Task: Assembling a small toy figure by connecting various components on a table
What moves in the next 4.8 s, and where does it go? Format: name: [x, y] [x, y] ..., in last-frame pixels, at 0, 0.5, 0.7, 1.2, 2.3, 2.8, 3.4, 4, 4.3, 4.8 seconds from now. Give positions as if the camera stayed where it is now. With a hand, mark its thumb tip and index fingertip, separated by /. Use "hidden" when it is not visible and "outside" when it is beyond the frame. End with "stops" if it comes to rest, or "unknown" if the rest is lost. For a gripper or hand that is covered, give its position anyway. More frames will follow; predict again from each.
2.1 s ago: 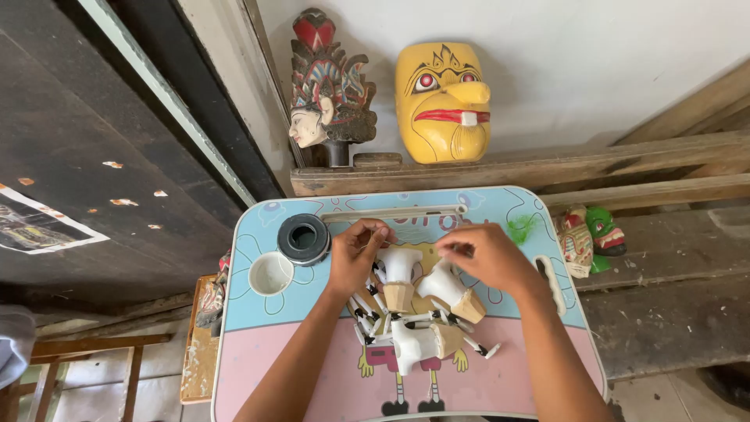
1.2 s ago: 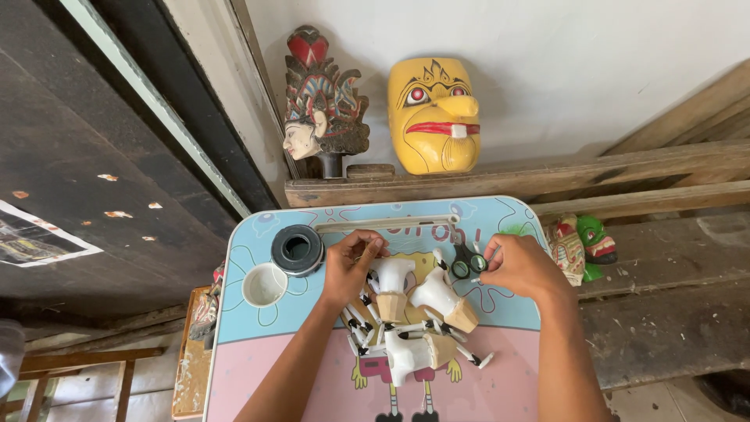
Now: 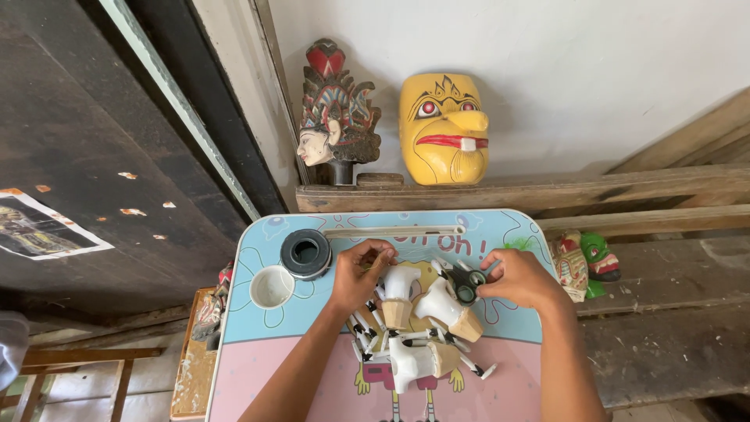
small white toy arm with black band: hidden hidden hidden [474, 248] [478, 262] [480, 266] [433, 265] [431, 267] [430, 267] [450, 256]
small black-handled scissors: [464, 281] [467, 286] [465, 284] [491, 279] stops
left hand: [392, 250]/[395, 250] [393, 251]/[395, 252] [393, 251]/[395, 253] [392, 250]/[394, 250] [393, 253]/[396, 254] [393, 252]/[395, 253] [401, 259]/[405, 259] [405, 261]/[409, 261] [406, 260]/[408, 261] [392, 253]/[396, 252]
right hand: [472, 295]/[483, 275] [466, 269]/[470, 262] [470, 265]/[469, 258] [481, 229]/[478, 222] [465, 275]/[474, 269] [468, 281]/[477, 273] [418, 260]/[409, 249] [413, 261]/[407, 257] [414, 260]/[409, 259] [431, 248]/[426, 251]

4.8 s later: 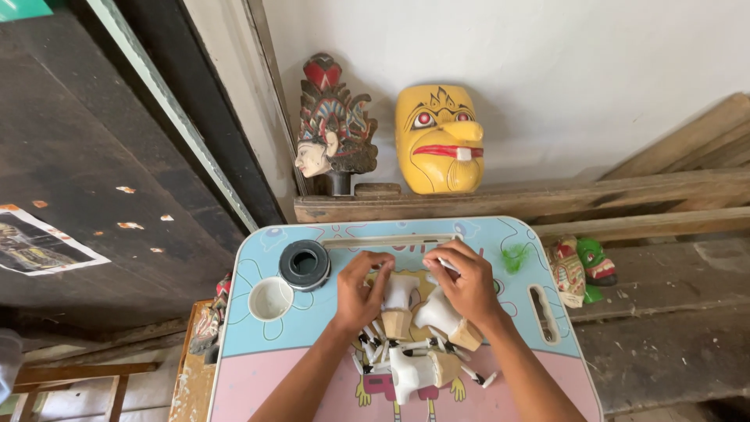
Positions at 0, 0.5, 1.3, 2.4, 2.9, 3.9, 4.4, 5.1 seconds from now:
small white toy arm with black band: [448, 265] [455, 261] [430, 270] [410, 263] [409, 263] [412, 266] [425, 269] [429, 269]
left hand: [390, 263]/[394, 261] [384, 258]/[387, 262] [403, 271]/[410, 264] [396, 262]/[396, 260] [397, 262]/[396, 262] [399, 264]/[399, 263] [403, 268]/[405, 267] [406, 268]/[406, 267]
right hand: [428, 258]/[423, 260] [436, 255]/[433, 258] [416, 273]/[415, 267] [413, 270]/[402, 252] [413, 271]/[403, 253] [412, 270]/[406, 255] [416, 269]/[411, 259] [416, 264]/[415, 264]

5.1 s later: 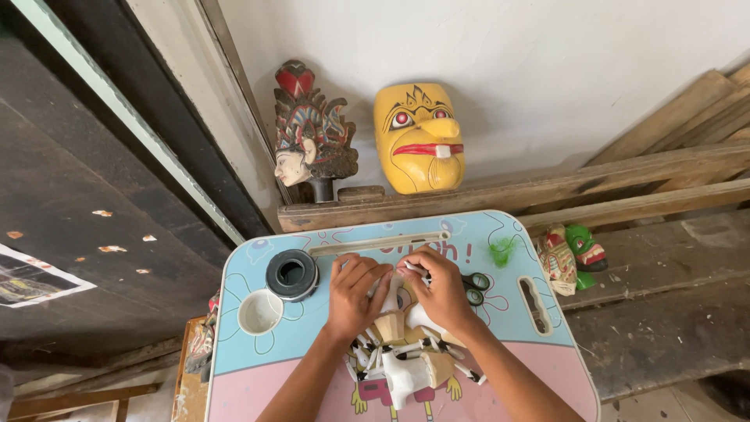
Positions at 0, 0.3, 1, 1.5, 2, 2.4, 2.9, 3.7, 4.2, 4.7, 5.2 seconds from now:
small white toy arm with black band: [415, 270] [412, 267] [399, 268] [397, 268] [398, 268] [398, 268] [397, 268] [397, 270] [398, 271] [400, 277] [398, 270]
right hand: [402, 266]/[400, 266] [404, 266]/[393, 258] stops

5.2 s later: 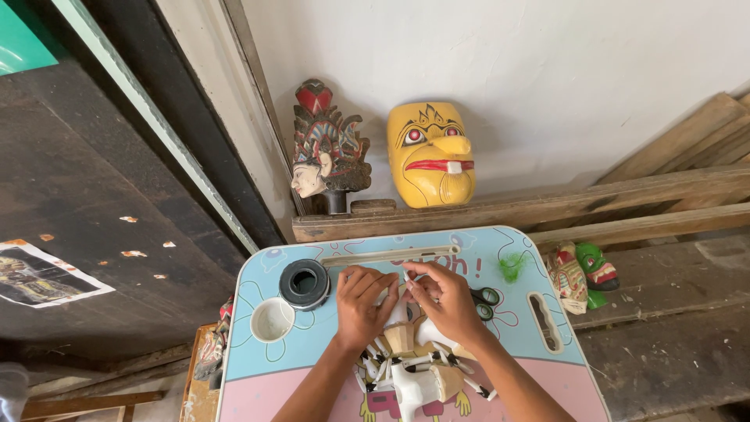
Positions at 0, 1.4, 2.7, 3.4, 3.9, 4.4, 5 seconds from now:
small white toy arm with black band: [409, 281] [424, 282] [411, 282] stops

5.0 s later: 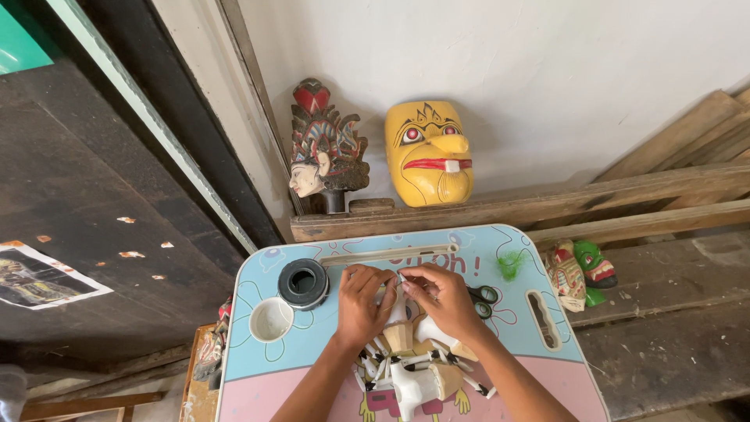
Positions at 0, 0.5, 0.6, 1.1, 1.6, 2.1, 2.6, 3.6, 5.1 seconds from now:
small white toy arm with black band: [407, 285] [405, 287] [405, 288] [409, 290] [409, 295] stops
left hand: [394, 279]/[395, 279] [395, 279]/[395, 279] [395, 278]/[395, 280] [399, 279]/[400, 277] [399, 280]/[399, 278] [402, 282]/[402, 278] [400, 280]/[402, 278] [407, 287]/[407, 274] [409, 289]/[409, 286]
right hand: [407, 285]/[398, 271] [406, 286]/[398, 273] [407, 286]/[399, 273] [408, 288]/[403, 274] [411, 281]/[404, 274] [414, 283]/[408, 278] [416, 282]/[412, 279] [414, 277]/[411, 277] [416, 280]/[412, 284]

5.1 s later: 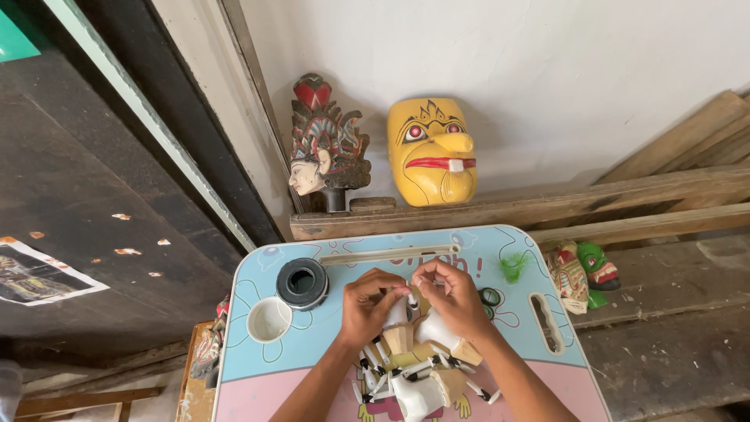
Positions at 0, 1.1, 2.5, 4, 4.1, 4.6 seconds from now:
thin green thread: [411, 282] [419, 270] [411, 274] [414, 272] [414, 271] [414, 265]
left hand: [411, 291]/[411, 288] [406, 285]/[403, 286] [404, 283]/[403, 283] [397, 277]/[394, 276] stops
right hand: [418, 281]/[414, 285] [446, 262]/[443, 260] [434, 288]/[424, 289] [437, 274]/[433, 271] stops

